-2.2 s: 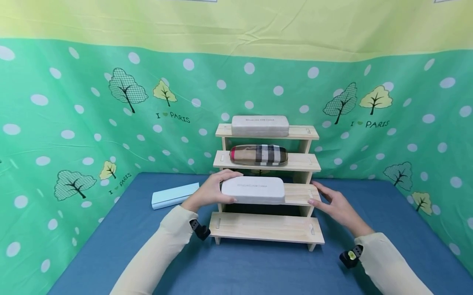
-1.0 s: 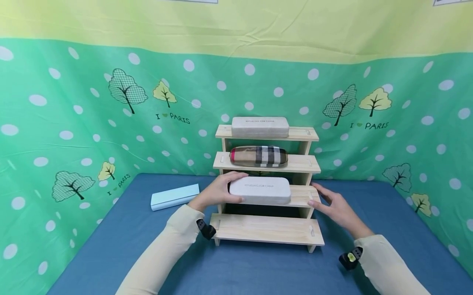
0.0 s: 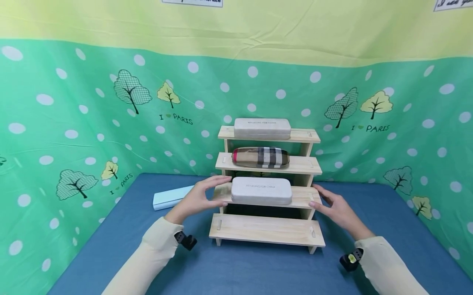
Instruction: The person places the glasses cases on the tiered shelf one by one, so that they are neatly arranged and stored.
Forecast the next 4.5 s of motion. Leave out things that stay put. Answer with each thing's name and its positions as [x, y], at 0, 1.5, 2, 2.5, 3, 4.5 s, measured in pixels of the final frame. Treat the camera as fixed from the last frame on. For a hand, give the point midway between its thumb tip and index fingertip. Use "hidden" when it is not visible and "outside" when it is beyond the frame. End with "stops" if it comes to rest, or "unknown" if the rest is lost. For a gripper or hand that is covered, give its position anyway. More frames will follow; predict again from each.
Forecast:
left hand: [226, 192] [177, 195] [171, 193] [173, 194] [171, 195] [169, 199]

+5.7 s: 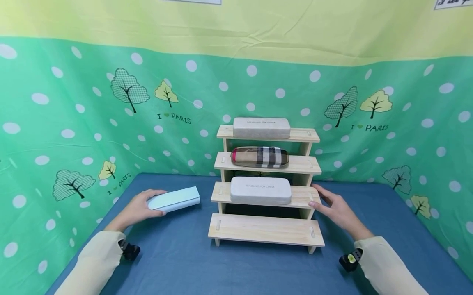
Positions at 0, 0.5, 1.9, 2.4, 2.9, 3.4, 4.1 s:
light blue glasses case: [174, 201] [173, 204] [182, 218] [196, 220] [216, 224] [234, 228] [254, 228]
left hand: [162, 203] [162, 207] [170, 221] [184, 223] [205, 225] [223, 228] [242, 228]

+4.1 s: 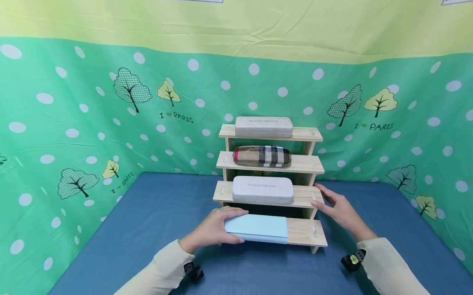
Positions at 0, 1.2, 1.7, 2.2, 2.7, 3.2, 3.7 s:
light blue glasses case: [256, 228] [265, 227] stops
left hand: [244, 227] [253, 227] [254, 226] [254, 226] [252, 225] [247, 223] [237, 226]

